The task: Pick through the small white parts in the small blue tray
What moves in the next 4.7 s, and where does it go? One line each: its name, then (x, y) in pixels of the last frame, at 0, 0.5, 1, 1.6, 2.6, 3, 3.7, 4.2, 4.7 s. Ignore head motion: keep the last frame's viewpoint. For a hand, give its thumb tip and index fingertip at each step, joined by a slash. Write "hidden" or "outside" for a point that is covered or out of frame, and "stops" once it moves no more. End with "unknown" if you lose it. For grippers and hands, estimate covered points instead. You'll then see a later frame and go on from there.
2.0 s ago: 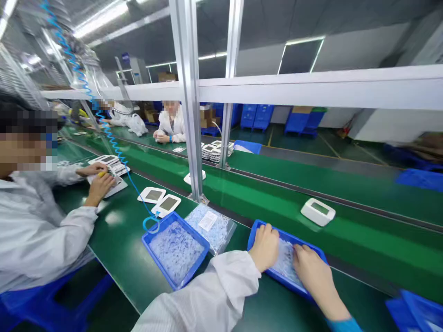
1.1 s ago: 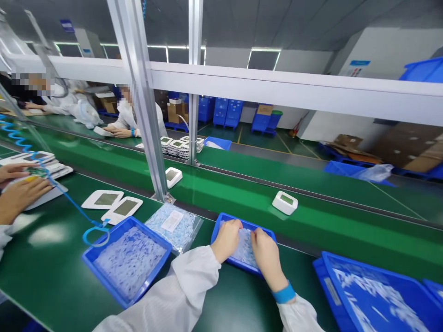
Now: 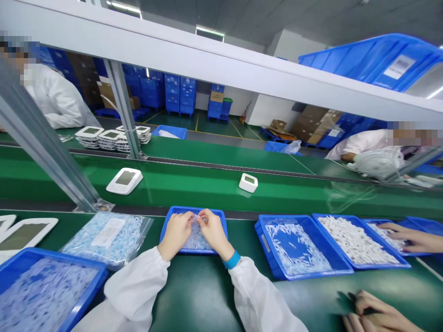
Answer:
right hand: (198, 218)/(196, 214) (196, 216)/(192, 216) (197, 217)/(196, 222) (199, 219)/(198, 223) (198, 217)/(198, 222) (199, 220)/(197, 224) (195, 213)/(199, 219) (198, 213)/(201, 223) (199, 214)/(200, 224)

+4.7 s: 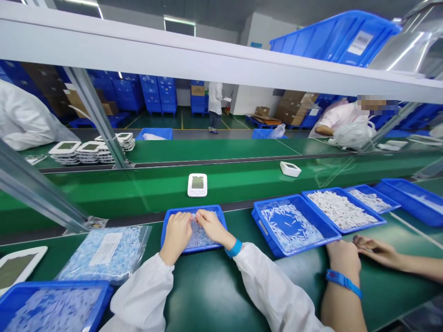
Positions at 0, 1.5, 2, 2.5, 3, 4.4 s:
small translucent white part: (195, 216) (198, 213) (264, 218) hidden hidden hidden
left hand: (188, 219)/(193, 222) (197, 219)/(196, 212) (191, 221)/(193, 216) (180, 223)/(186, 218) (179, 231)/(182, 231) (190, 219)/(193, 221)
right hand: (196, 213)/(199, 223) (201, 210)/(202, 217) (274, 220)/(279, 219) (279, 222)/(275, 217) (201, 230)/(199, 233) (194, 216)/(196, 222)

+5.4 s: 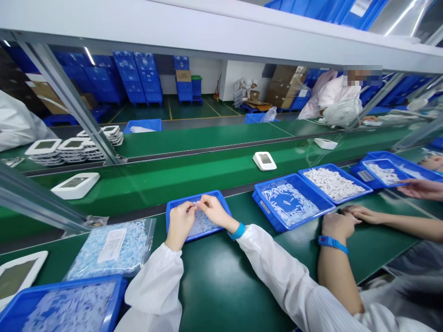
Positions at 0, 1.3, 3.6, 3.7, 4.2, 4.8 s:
left hand: (194, 206)/(197, 207) (191, 205)/(194, 207) (185, 217)/(187, 221) (186, 218)/(187, 223) (189, 208)/(188, 208) (192, 208)/(193, 207)
right hand: (197, 202)/(202, 208) (197, 201)/(197, 206) (247, 213)/(242, 212) (225, 220)/(222, 219) (216, 222)/(216, 223) (197, 204)/(193, 203)

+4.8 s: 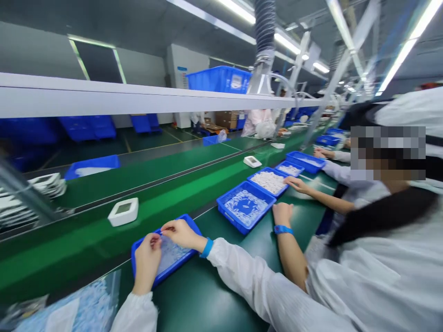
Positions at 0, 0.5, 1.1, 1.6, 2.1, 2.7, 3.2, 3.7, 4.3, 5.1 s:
left hand: (159, 239)/(160, 238) (156, 240)/(162, 237) (154, 241)/(160, 238) (158, 248)/(163, 246) (153, 239)/(160, 238) (157, 243)/(165, 242) (157, 237)/(161, 231) (156, 240)/(162, 241) (155, 242)/(163, 243) (157, 241)/(158, 243)
right hand: (162, 232)/(159, 233) (158, 237)/(157, 239) (157, 240)/(161, 241) (159, 242)/(166, 244) (157, 235)/(162, 241) (164, 237)/(165, 246) (161, 229)/(166, 239) (161, 231)/(166, 240) (161, 235)/(165, 243) (156, 238)/(162, 239)

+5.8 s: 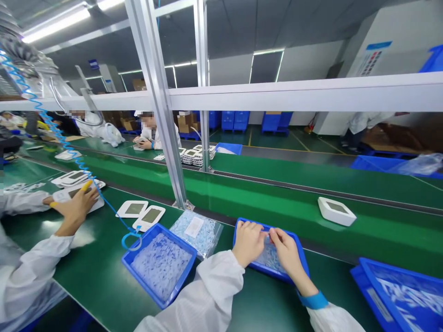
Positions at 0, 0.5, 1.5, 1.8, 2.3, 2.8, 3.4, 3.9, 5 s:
left hand: (265, 233)/(264, 237) (262, 238)/(264, 243) (254, 239)/(257, 241) (252, 240)/(256, 242) (254, 240)/(256, 241) (257, 237)/(257, 239) (257, 234)/(262, 237) (260, 231)/(264, 235) (267, 233)/(268, 239)
right hand: (270, 230)/(270, 241) (265, 233)/(267, 245) outside/(439, 320) (327, 258)/(320, 254) (278, 245)/(278, 252) (263, 232)/(261, 228) (271, 230)/(268, 228) (267, 234)/(262, 235) (272, 232)/(273, 240)

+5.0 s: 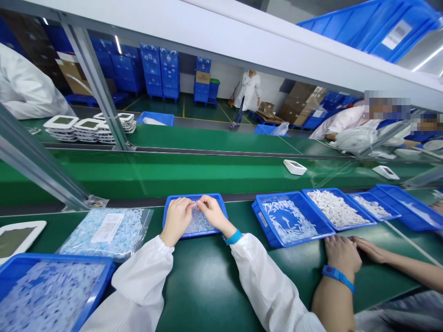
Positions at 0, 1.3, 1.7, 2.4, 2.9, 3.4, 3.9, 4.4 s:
small translucent white part: (196, 203) (195, 202) (195, 203) (193, 204) (191, 205) (194, 204) (192, 203) (266, 190)
left hand: (192, 204)/(194, 209) (192, 204)/(194, 204) (190, 207)/(192, 211) (188, 212)/(192, 217) (188, 211)/(192, 217) stops
right hand: (197, 201)/(199, 207) (197, 200)/(199, 209) (197, 200)/(199, 209) (196, 206)/(194, 212) (193, 207)/(194, 214) (194, 201)/(197, 212) (192, 203)/(195, 212) (266, 195)/(264, 190)

